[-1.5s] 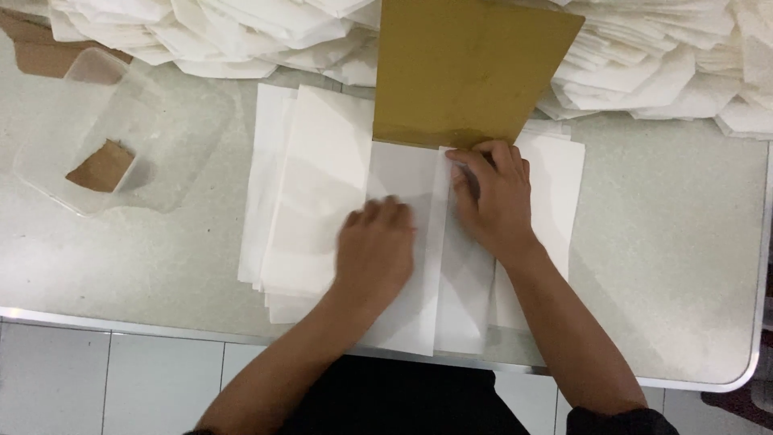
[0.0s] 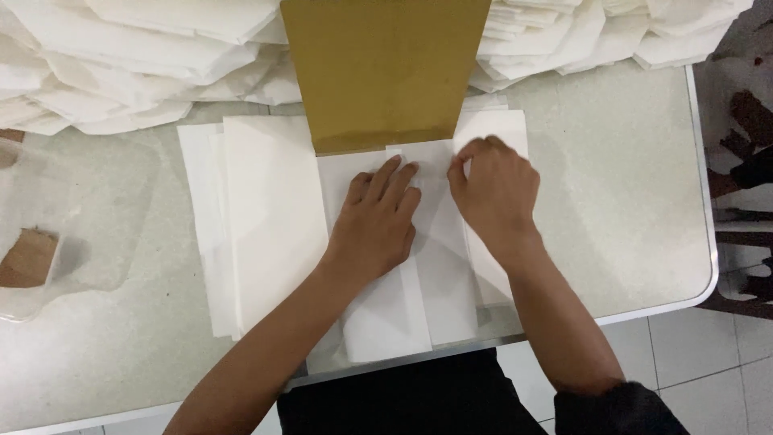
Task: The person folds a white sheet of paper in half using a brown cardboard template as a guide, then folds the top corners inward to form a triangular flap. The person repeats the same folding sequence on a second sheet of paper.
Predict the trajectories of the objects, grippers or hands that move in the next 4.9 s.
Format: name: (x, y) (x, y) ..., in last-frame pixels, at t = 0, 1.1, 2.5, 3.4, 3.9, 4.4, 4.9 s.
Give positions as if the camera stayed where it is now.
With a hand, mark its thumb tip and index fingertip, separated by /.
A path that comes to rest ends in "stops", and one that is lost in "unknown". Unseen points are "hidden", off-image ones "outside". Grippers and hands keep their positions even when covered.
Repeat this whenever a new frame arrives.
brown cardboard template: (386, 75) (386, 75) (386, 75) (398, 187) (394, 188) (402, 188) (417, 267)
folded white paper sheet: (405, 251) (401, 251) (401, 250) (439, 289) (415, 312) (418, 322) (621, 166)
left hand: (407, 215)/(410, 203) (409, 217)/(413, 201) (407, 217)/(414, 202) (446, 325)/(440, 328) (405, 272)/(401, 266) (399, 276)/(399, 260) outside
right hand: (461, 161)/(464, 165) (474, 252)/(476, 258) (463, 152)/(465, 157) (467, 211)/(464, 198) (460, 205)/(468, 174) (471, 187)/(469, 150) (429, 165)/(419, 147)

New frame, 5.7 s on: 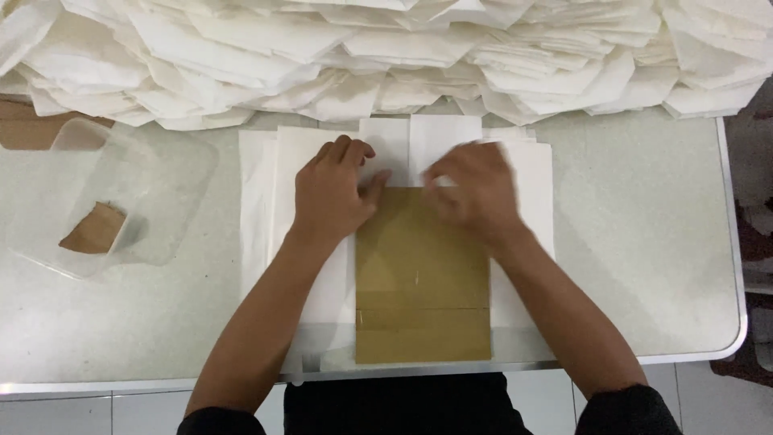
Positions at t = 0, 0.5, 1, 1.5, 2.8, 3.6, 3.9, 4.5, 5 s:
left hand: (383, 172)/(368, 159) (384, 184)/(373, 167) (384, 183)/(372, 166) (381, 184)/(374, 169) (381, 189)/(391, 181) (422, 204)/(419, 160) (426, 203)/(432, 149) (419, 170)/(399, 106) (388, 195)/(388, 180)
right hand: (430, 181)/(429, 178) (455, 169)/(459, 155) (444, 176)/(459, 148) (447, 182)/(466, 159) (454, 183)/(444, 172) (446, 181)/(449, 155) (446, 179)/(460, 146) (441, 184)/(459, 132) (434, 197)/(443, 168)

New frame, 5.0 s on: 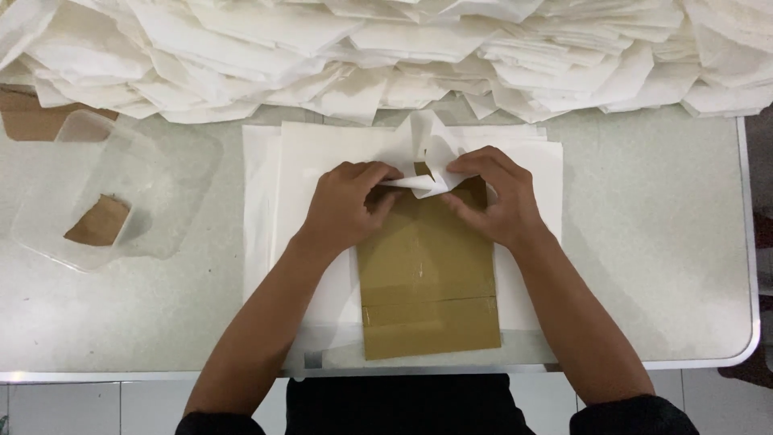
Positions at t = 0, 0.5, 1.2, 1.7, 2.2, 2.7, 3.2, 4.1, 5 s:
folded white paper sheet: (429, 157) (426, 159) (423, 166) (423, 174) (422, 179) (421, 167) (418, 171) (416, 179) (433, 180)
left hand: (394, 193)/(395, 178) (403, 192)/(409, 183) (416, 200)/(419, 200) (423, 205)/(424, 216) (413, 226)/(413, 214) (369, 188)/(388, 185) (387, 195)/(402, 201) (388, 203)/(399, 197) (423, 195)/(434, 167)
right hand: (441, 196)/(451, 167) (452, 186)/(443, 177) (448, 189)/(433, 187) (448, 191)/(429, 194) (450, 206)/(426, 207) (451, 184)/(427, 195) (455, 188)/(423, 182) (424, 232)/(413, 227) (434, 253)/(431, 243)

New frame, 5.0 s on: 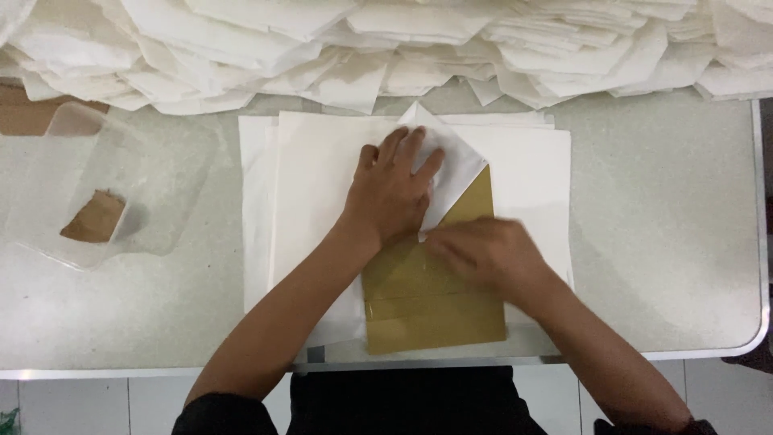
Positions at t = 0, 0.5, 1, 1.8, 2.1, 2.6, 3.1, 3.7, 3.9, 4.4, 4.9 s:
folded white paper sheet: (435, 169) (416, 160) (414, 158) (413, 157) (414, 159) (407, 156) (401, 159) (414, 166) (407, 170) stops
left hand: (425, 184)/(437, 155) (427, 205)/(458, 177) (430, 199)/(455, 180) (437, 198)/(453, 179) (435, 200)/(456, 177) (438, 197)/(453, 179) (439, 203)/(442, 194) (391, 214)/(394, 200) stops
right hand: (436, 244)/(433, 235) (481, 158)/(484, 153) (450, 129)/(453, 131) (446, 127)/(450, 124) (477, 151)/(480, 151) (426, 111)/(431, 113) (410, 139)/(407, 132) (379, 177)/(360, 168) (415, 147)/(398, 126) (416, 139)/(400, 122) (387, 149)/(380, 135)

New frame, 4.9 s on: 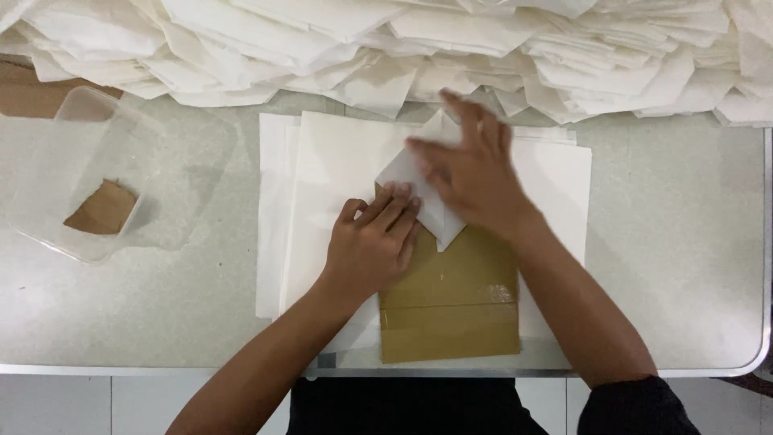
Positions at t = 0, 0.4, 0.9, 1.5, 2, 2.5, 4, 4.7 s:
folded white paper sheet: (435, 181) (433, 176) (442, 180) (445, 180) (448, 182) (447, 185) (445, 198) (444, 199)
left hand: (411, 219)/(418, 203) (390, 218)/(400, 205) (405, 223)/(421, 208) (419, 242)/(433, 238) (425, 228)/(437, 214) (409, 179)/(423, 168) (438, 211)/(445, 196) (407, 198)/(428, 183)
right hand: (417, 157)/(406, 142) (414, 206)/(429, 191) (457, 212)/(476, 199) (450, 261)/(459, 235) (472, 221)/(469, 213) (462, 189)/(489, 136) (448, 173)/(441, 170) (468, 220)/(455, 193)

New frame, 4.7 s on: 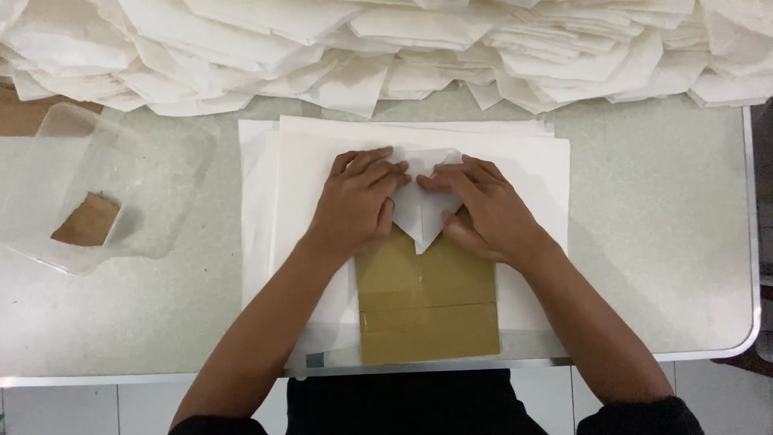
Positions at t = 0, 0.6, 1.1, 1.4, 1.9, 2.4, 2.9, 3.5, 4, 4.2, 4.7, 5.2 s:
folded white paper sheet: (420, 193) (420, 193) (420, 190) (421, 190) (422, 179) (421, 178) (421, 179) (420, 179) (420, 180) (421, 178) (422, 174) (421, 170)
left hand: (385, 194)/(405, 179) (393, 201)/(411, 177) (380, 215)/(402, 200) (387, 215)/(400, 212) (407, 202)/(403, 205) (407, 194)/(406, 188) (404, 190)/(415, 169) (402, 189)/(413, 176) (416, 209)/(411, 189) (414, 204)/(409, 191) (414, 191)/(415, 182) (411, 180)/(407, 185)
right hand: (444, 213)/(430, 187) (422, 205)/(411, 144) (454, 213)/(440, 174) (451, 220)/(446, 212) (438, 203)/(446, 202) (435, 183)/(440, 187) (432, 185)/(430, 179) (430, 181)/(429, 176) (425, 199)/(424, 182) (431, 204)/(424, 179) (432, 199)/(422, 181) (439, 189)/(426, 171)

